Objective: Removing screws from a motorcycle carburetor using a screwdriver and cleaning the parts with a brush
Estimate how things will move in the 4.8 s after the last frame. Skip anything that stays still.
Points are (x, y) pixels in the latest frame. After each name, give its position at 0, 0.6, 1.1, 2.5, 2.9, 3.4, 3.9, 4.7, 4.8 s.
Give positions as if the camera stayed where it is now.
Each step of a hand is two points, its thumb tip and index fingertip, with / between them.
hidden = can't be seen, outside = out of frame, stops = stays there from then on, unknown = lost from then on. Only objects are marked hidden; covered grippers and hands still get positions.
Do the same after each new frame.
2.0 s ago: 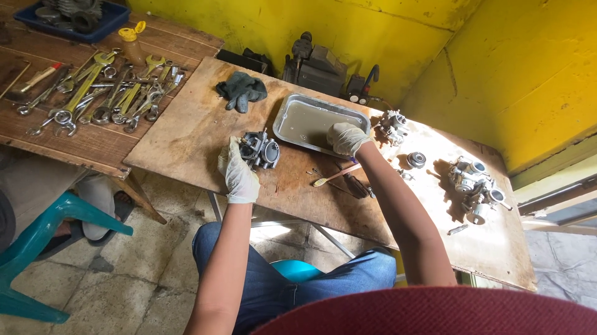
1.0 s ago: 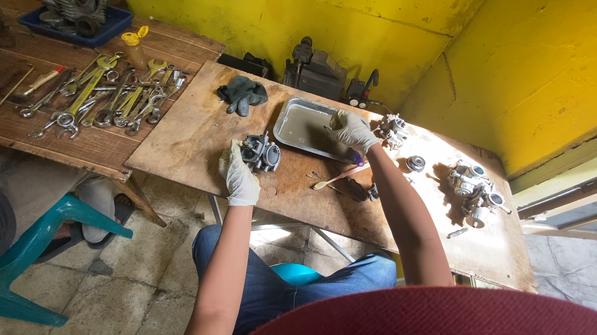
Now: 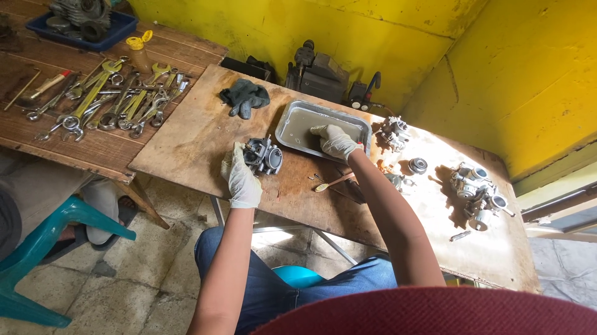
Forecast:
right hand: (318, 138)/(309, 132) (319, 140)/(309, 140) (326, 146)/(323, 142) (337, 157)/(337, 157) (336, 157)/(335, 155) (338, 162)/(335, 157) (338, 158)/(336, 154) (328, 177)/(320, 172) (329, 177)/(321, 172)

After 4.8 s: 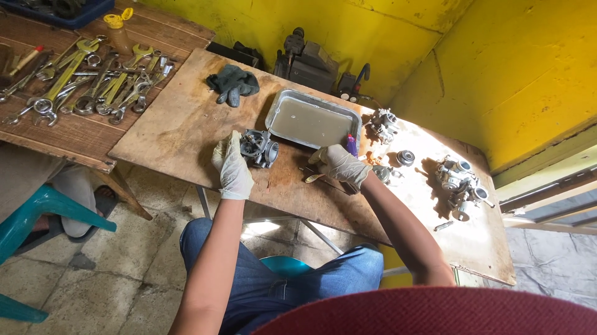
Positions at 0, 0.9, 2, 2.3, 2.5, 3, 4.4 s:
grey metal carburetor body: (257, 149) (261, 150) (266, 151) (268, 152) (269, 153) stops
left hand: (237, 132)/(237, 135) (243, 132)/(243, 133) (252, 133)/(250, 134) (254, 133)/(253, 134) (255, 134)/(253, 135) (256, 135)/(254, 136) (259, 135)/(258, 135)
right hand: (320, 168)/(312, 163) (323, 171)/(323, 167) (320, 172)/(321, 165) (320, 173)/(319, 165) (316, 167)/(312, 152) (285, 135)/(298, 127) (331, 143)/(330, 137)

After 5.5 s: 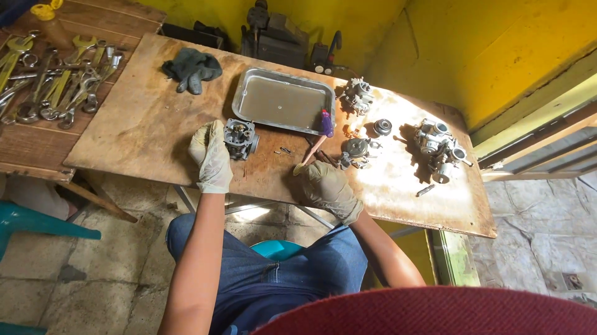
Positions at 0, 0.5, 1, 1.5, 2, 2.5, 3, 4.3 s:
purple-handled screwdriver: (326, 121) (323, 120) (324, 116) (282, 109) (258, 109) (248, 105) (243, 102) (237, 99)
left hand: (221, 121)/(221, 122) (222, 122)/(220, 122) (222, 123)/(221, 124) (222, 123)/(221, 124) (225, 125)/(219, 123) (227, 133)/(226, 129) stops
right hand: (302, 178)/(303, 173) (321, 139)/(323, 118) (332, 109)/(331, 100) (288, 95)/(292, 92) (251, 95)/(263, 95) (238, 91)/(246, 84) (240, 90)/(236, 61) (226, 91)/(218, 70)

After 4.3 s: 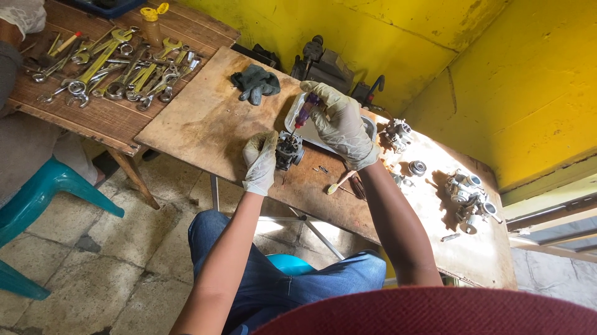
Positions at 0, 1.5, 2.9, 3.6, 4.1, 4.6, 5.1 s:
right hand: (302, 102)/(301, 83) (302, 114)/(303, 105) (313, 101)/(320, 74) (304, 104)/(316, 76) (310, 100)/(318, 73) (305, 103)/(315, 79) (312, 100)/(316, 75)

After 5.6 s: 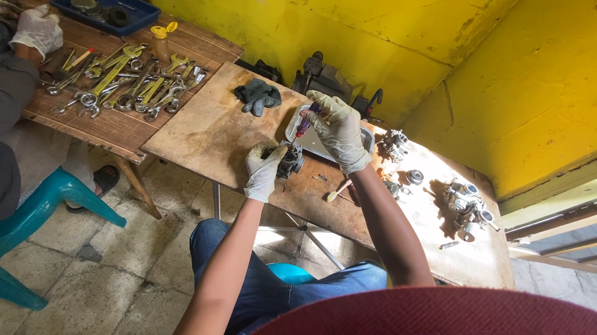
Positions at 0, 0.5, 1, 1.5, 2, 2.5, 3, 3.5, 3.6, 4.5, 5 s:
right hand: (302, 111)/(310, 91) (311, 110)/(314, 86) (301, 121)/(307, 110) (297, 119)/(307, 107) (297, 128)/(295, 114) (299, 127)/(298, 117) (296, 127)/(297, 116) (297, 125)/(298, 115) (297, 124)/(297, 116) (298, 122)/(303, 113) (300, 124)/(301, 109)

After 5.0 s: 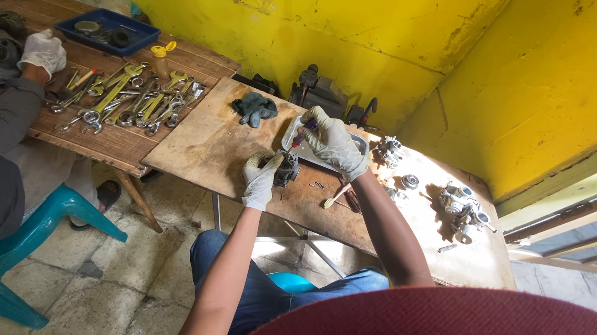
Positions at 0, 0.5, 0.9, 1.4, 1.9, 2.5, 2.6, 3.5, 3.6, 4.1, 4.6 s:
right hand: (294, 133)/(294, 118) (299, 135)/(299, 129) (304, 136)/(303, 131) (300, 135)/(300, 127) (294, 128)/(299, 111) (289, 124)/(294, 115) (289, 125)/(294, 116) (290, 125)/(295, 116) (291, 126)/(296, 115) (292, 124)/(298, 97) (297, 118)/(300, 99)

